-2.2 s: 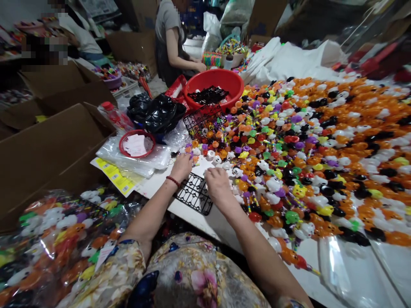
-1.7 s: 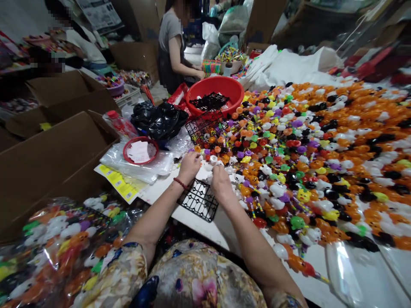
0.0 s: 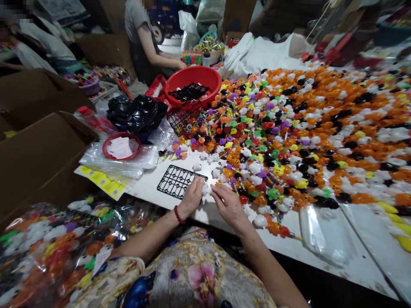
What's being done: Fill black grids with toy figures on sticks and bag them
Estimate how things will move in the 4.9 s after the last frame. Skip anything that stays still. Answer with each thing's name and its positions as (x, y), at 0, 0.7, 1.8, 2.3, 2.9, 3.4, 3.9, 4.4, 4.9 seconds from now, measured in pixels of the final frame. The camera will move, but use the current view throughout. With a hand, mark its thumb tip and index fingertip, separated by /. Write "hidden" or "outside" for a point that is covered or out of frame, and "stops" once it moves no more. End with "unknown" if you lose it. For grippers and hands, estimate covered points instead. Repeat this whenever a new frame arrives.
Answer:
white toy head: hidden (190, 165) (186, 175) (210, 165) (243, 151) hidden hidden hidden hidden
white toy head: hidden hidden hidden hidden hidden hidden (199, 154) (195, 172) (198, 180)
stick with purple toy body: hidden hidden hidden hidden hidden hidden (207, 172) (205, 174) (203, 185)
left hand: (204, 179)/(203, 187) (190, 167)/(191, 162) (184, 166)/(185, 175) unknown
right hand: (212, 193)/(204, 190) (208, 166)/(201, 162) (193, 177)/(198, 178) (195, 182)/(196, 184) (228, 164)/(228, 156) (194, 172)/(184, 161) (206, 176)/(204, 164) (207, 178)/(202, 169) (204, 185)/(200, 186)

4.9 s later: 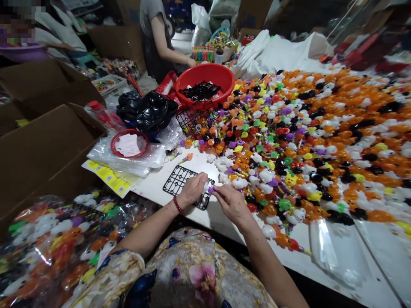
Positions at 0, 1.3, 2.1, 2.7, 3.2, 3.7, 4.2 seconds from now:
white toy head: hidden (211, 158) (210, 175) (212, 186) hidden hidden hidden
stick with orange toy body: hidden (227, 174) (216, 182) (216, 189) hidden hidden hidden
orange toy head: hidden hidden hidden hidden (220, 143) (193, 159) (186, 169)
left hand: (206, 175)/(205, 184) (212, 162)/(214, 158) (214, 168)/(211, 174) (216, 177)/(214, 185) (221, 154)/(224, 147) (196, 163)/(196, 154) (186, 163)/(188, 167)
right hand: (212, 191)/(208, 191) (222, 176)/(223, 163) (217, 186)/(214, 176) (219, 189)/(212, 187) (236, 174)/(235, 164) (213, 159)/(208, 148) (199, 154)/(199, 147)

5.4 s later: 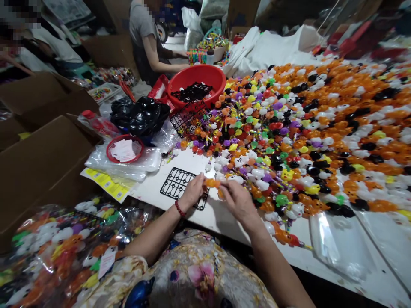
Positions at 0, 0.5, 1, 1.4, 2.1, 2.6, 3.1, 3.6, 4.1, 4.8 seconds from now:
orange toy head: hidden hidden (187, 151) (198, 173) (205, 183) (213, 180) (223, 178) (228, 194) (227, 200) (225, 191)
stick with white toy body: hidden hidden (204, 170) (207, 175) (210, 185) (253, 167) (231, 183) (235, 197) (232, 205) (232, 200)
left hand: (202, 172)/(206, 183) (189, 147)/(188, 143) (191, 153)/(189, 149) (199, 167)/(197, 170) (209, 179)/(204, 185) (223, 151)/(218, 158) (227, 170)/(224, 175) (232, 184)/(229, 189) (228, 188)/(226, 194) (227, 193)/(225, 187)
right hand: (224, 185)/(221, 187) (205, 168)/(202, 167) (201, 171)/(200, 164) (208, 177)/(204, 171) (209, 188)/(203, 187) (253, 171)/(250, 163) (235, 186)/(230, 178) (235, 201)/(231, 190) (231, 206)/(223, 202) (232, 207)/(226, 204)

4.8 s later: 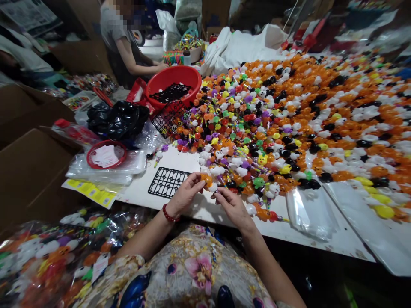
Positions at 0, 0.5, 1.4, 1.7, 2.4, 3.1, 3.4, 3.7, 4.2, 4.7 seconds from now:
orange toy head: (206, 180) (196, 178) (189, 190) (189, 190) (191, 187) (201, 190) (202, 190) (204, 192) (206, 195) (204, 186)
stick with white toy body: (214, 187) (209, 185) (204, 187) (206, 191) (205, 193) (208, 195) (209, 195) (208, 199) (210, 199) (211, 191)
left hand: (206, 181)/(207, 177) (198, 175)/(195, 179) (204, 190)/(203, 189) (203, 192)/(202, 191) (204, 185)/(200, 189) (200, 179)/(201, 184) (202, 180)/(203, 184) (204, 183)/(203, 186) (204, 188)/(204, 190) (203, 182)/(202, 181)
right hand: (214, 193)/(209, 193) (215, 191)/(206, 182) (212, 188)/(211, 186) (214, 193)/(213, 191) (207, 197)/(203, 191) (208, 199)/(205, 196) (211, 199)/(207, 195) (210, 201)/(208, 201) (209, 201)/(210, 199) (211, 196)/(211, 187)

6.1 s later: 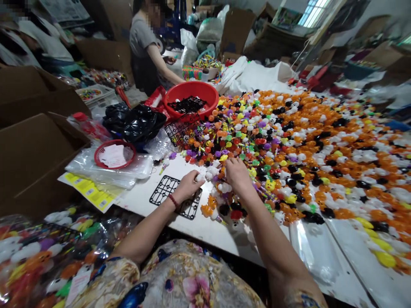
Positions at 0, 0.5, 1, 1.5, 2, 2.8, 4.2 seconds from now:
white toy head: (200, 178) (187, 184) (184, 182) (186, 187) (190, 192) hidden hidden
stick with orange toy body: hidden hidden (207, 147) (194, 184) (199, 191) hidden hidden
left hand: (204, 181)/(202, 179) (189, 176)/(189, 184) (181, 172)/(188, 180) (181, 174)/(189, 186) (187, 179)/(190, 191) (174, 168)/(176, 169) (207, 181)/(209, 181)
right hand: (227, 167)/(222, 167) (221, 161)/(218, 159) (207, 158)/(205, 153) (194, 182)/(196, 181) (193, 194)/(196, 193) (233, 177)/(241, 164) (223, 195)/(219, 186)

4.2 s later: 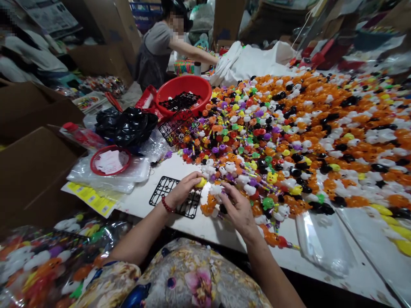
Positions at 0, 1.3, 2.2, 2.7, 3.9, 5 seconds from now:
yellow toy head: (201, 182) (249, 166) hidden hidden hidden hidden
stick with white toy body: (216, 190) (253, 175) hidden hidden hidden hidden
white toy head: hidden (211, 170) (173, 175) (171, 180) hidden hidden
white toy head: hidden hidden hidden hidden (199, 167) (188, 181)
left hand: (203, 180)/(205, 180) (206, 166)/(215, 161) (171, 170)/(170, 172) (165, 167)/(178, 176) (199, 178)/(202, 175) (189, 175)/(189, 179)
right hand: (220, 193)/(216, 184) (251, 181)/(250, 173) (198, 164)/(197, 163) (185, 177)/(183, 171) (220, 169)/(216, 161) (199, 186)/(194, 182)

